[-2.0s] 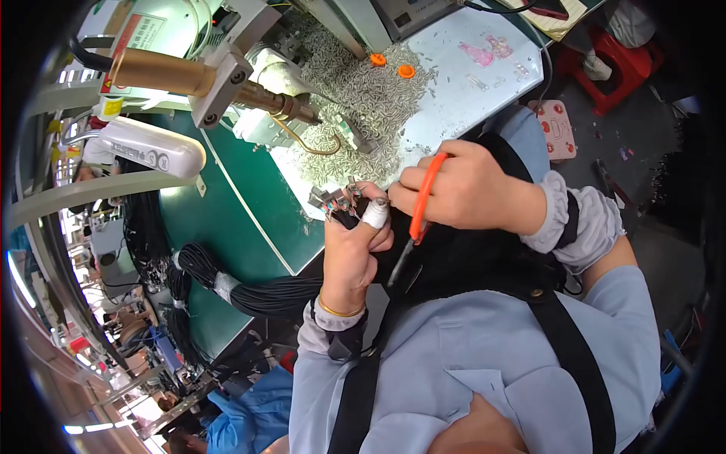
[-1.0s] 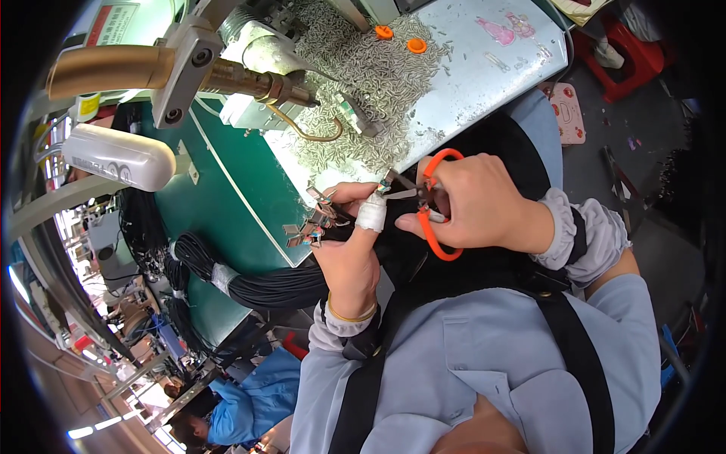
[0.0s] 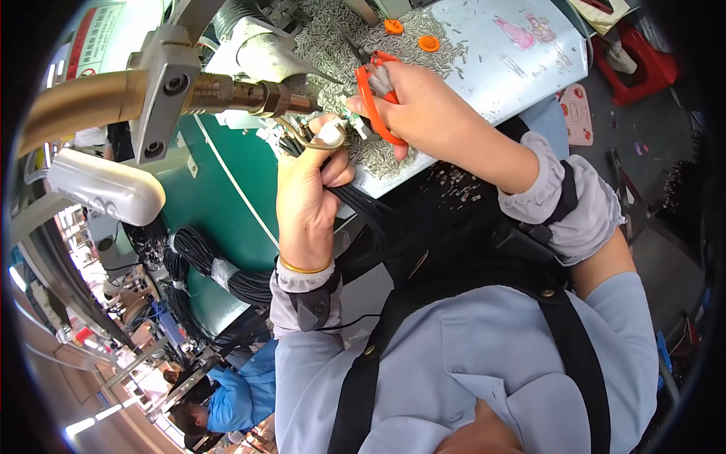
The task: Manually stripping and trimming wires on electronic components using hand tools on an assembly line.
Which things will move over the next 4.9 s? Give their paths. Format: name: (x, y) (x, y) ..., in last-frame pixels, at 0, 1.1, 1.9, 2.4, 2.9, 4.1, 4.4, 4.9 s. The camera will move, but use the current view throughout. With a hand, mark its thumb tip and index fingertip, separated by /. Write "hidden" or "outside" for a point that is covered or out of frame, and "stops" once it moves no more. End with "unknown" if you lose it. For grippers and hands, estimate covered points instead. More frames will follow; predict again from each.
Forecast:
orange-handled scissors: (373, 84) (411, 105) (417, 163) (409, 169) (428, 240) (382, 87) (371, 89) (373, 94)
bundle of black cables with metal connectors: (297, 143) (300, 185) (332, 224) (327, 227) (331, 235) (293, 142) (293, 146) (291, 148)
left hand: (328, 126)/(328, 122) (344, 167)/(349, 151) (381, 216)/(371, 188) (369, 204)/(352, 188) (382, 215)/(365, 201) (331, 130)/(329, 125) stops
right hand: (355, 107)/(377, 111) (387, 126)/(394, 116) (378, 180)/(407, 192) (378, 191)/(400, 218) (410, 201)/(398, 194) (358, 108)/(381, 115) (353, 110)/(374, 116) (359, 114)/(374, 112)

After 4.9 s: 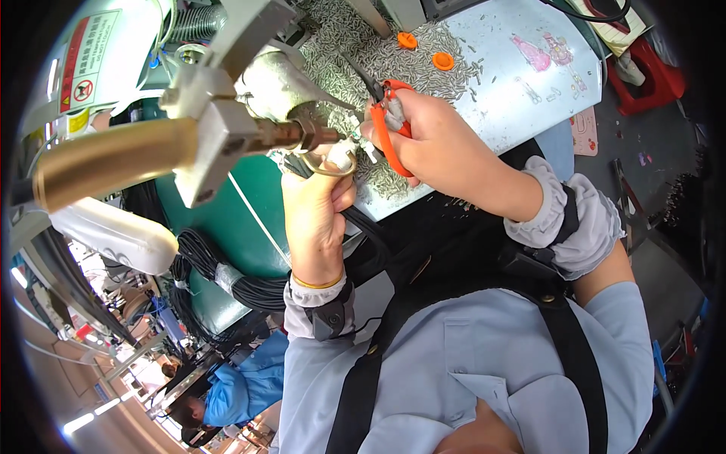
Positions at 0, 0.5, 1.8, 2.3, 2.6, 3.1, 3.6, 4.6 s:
orange-handled scissors: (385, 111) (398, 226) (430, 243) (447, 193) (445, 191) (436, 228) (445, 226) (447, 216)
bundle of black cables with metal connectors: (299, 165) (361, 246) (347, 263) (342, 263) (342, 254) (344, 265) (350, 269) (364, 265)
left hand: (339, 150)/(340, 143) (399, 228)/(396, 201) (389, 228)/(342, 204) (388, 227)/(354, 203) (389, 225)/(364, 201) (397, 230)/(380, 213) (395, 233)/(378, 212) (404, 228)/(386, 216)
right hand: (369, 132)/(384, 129) (399, 206)/(402, 192) (423, 219)/(403, 196) (411, 206)/(402, 202) (411, 205)/(408, 200) (407, 219)/(416, 210) (413, 213)/(423, 207) (416, 206)/(425, 206)

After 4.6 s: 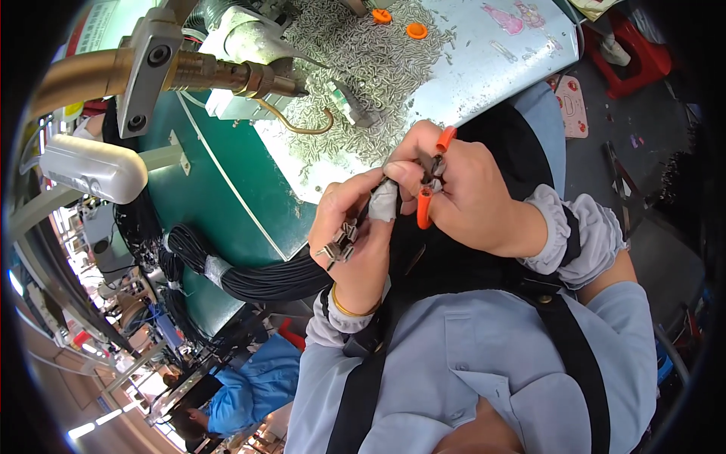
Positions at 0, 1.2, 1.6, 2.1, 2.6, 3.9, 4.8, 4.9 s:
orange-handled scissors: (431, 177) (404, 105) (362, 79) (361, 84) (479, 80) (413, 220) (423, 140) (416, 123)
bundle of black cables with metal connectors: (347, 234) (281, 143) (279, 134) (278, 140) (303, 206) (321, 236) (284, 153) (282, 147)
left hand: (388, 195)/(367, 179) (321, 127)/(321, 121) (316, 122)/(317, 118) (321, 127)/(319, 121) (350, 178)/(347, 142) (376, 207)/(358, 188) (333, 146)/(330, 137) (327, 137)/(327, 129)
right hand: (397, 169)/(408, 169) (372, 126)/(395, 135) (348, 100)/(367, 103) (347, 103)/(361, 102) (431, 58)/(431, 41) (394, 190)/(384, 177) (385, 165)/(412, 168) (381, 146)/(405, 154)

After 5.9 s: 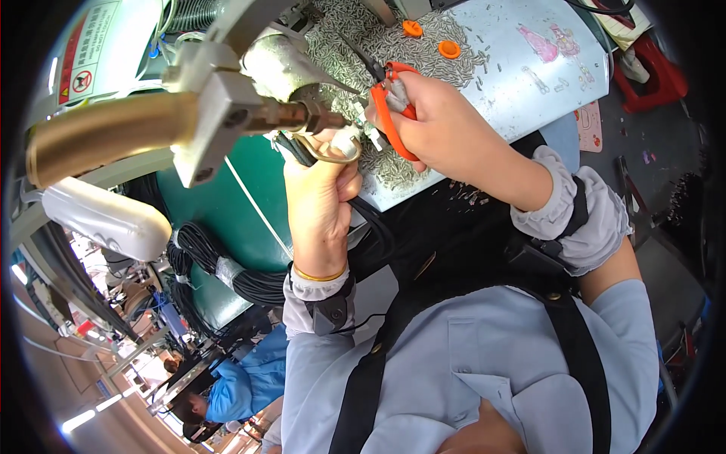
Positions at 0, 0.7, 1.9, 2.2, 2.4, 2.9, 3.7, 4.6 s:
orange-handled scissors: (386, 93) (436, 212) (449, 204) (446, 228) (454, 198) (444, 215) (458, 178) (386, 94)
bundle of black cables with metal connectors: (298, 149) (387, 238) (339, 259) (343, 259) (355, 259) (325, 252) (301, 174) (302, 153)
left hand: (346, 136)/(342, 134) (411, 213)/(416, 201) (392, 227)/(375, 209) (395, 219)/(376, 202) (396, 220)/(382, 204) (387, 222)/(373, 205) (353, 161)/(352, 154) (337, 140)/(335, 138)
right hand: (379, 111)/(388, 112) (400, 200)/(409, 188) (425, 220)/(407, 196) (426, 213)/(418, 200) (420, 207)/(416, 198) (423, 234)/(445, 208) (416, 193)/(441, 203) (382, 117)/(385, 115)

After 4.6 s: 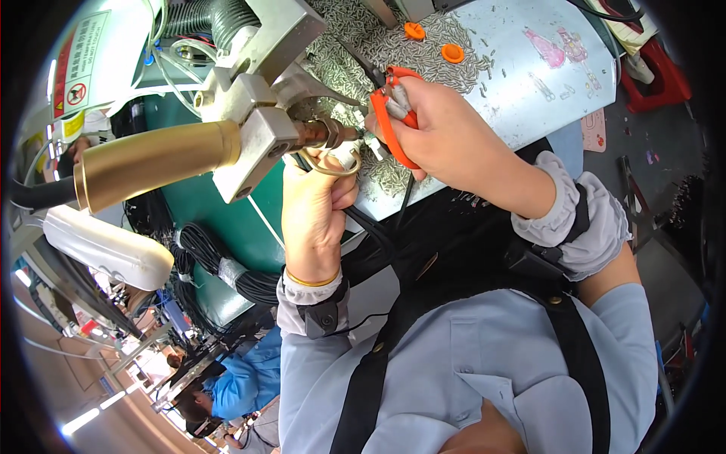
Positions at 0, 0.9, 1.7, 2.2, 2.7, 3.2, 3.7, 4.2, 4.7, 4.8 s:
orange-handled scissors: (387, 100) (442, 168) (389, 99) (388, 99) (461, 135) (454, 181) (443, 190) (446, 239) (468, 251) (477, 217)
bundle of black cables with metal connectors: (302, 161) (311, 227) (304, 155) (300, 157) (324, 216) (367, 237) (361, 243) (341, 242) (351, 267) (349, 266)
left hand: (337, 148)/(335, 144) (363, 207)/(361, 189) (334, 142)/(337, 139) (341, 144)/(337, 145) (374, 194)/(377, 170) (406, 232)/(397, 213) (392, 221)/(383, 216) (394, 236)/(384, 226) (397, 236)/(374, 222) (397, 239)/(369, 219)
right hand: (383, 124)/(385, 121) (400, 187)/(407, 205) (372, 116)/(385, 113) (373, 119)/(387, 116) (429, 146)/(432, 138) (429, 201)/(424, 191) (426, 232)/(428, 221) (431, 219)/(408, 206) (427, 234)/(414, 215) (423, 226)/(413, 207)

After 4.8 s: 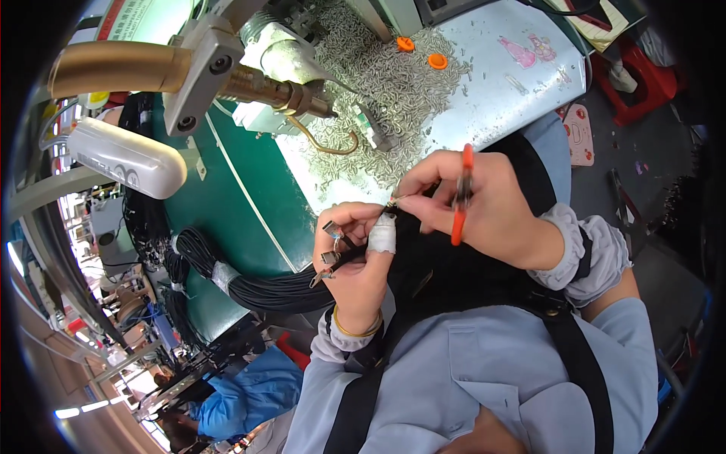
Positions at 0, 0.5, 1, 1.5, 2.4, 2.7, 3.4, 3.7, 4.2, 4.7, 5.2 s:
orange-handled scissors: (463, 195) (449, 231) (449, 187) (423, 214) (385, 105) (386, 104) (422, 203) (422, 164) (416, 240) (431, 217) (418, 219)
bundle of black cables with metal connectors: (343, 250) (371, 250) (351, 236) (328, 237) (305, 154) (307, 155) (358, 232) (334, 248) (324, 228) (352, 251) (324, 252)
left hand: (389, 228)/(363, 206) (397, 221)/(381, 205) (391, 211)/(373, 196) (381, 213)/(367, 194) (336, 142)/(336, 140) (340, 143)/(342, 139) (380, 206)/(384, 188) (378, 212)/(371, 204) (375, 215)/(370, 205) (378, 221)/(370, 206) (374, 222)/(363, 203)
right hand: (413, 206)/(403, 188) (414, 205)/(416, 195) (410, 192)/(408, 192) (410, 231)/(444, 217) (367, 125)/(380, 122) (367, 124)/(379, 120) (392, 180)/(410, 168) (393, 199)/(414, 202) (421, 207)/(392, 196) (406, 208)/(404, 196) (409, 234)/(439, 219)

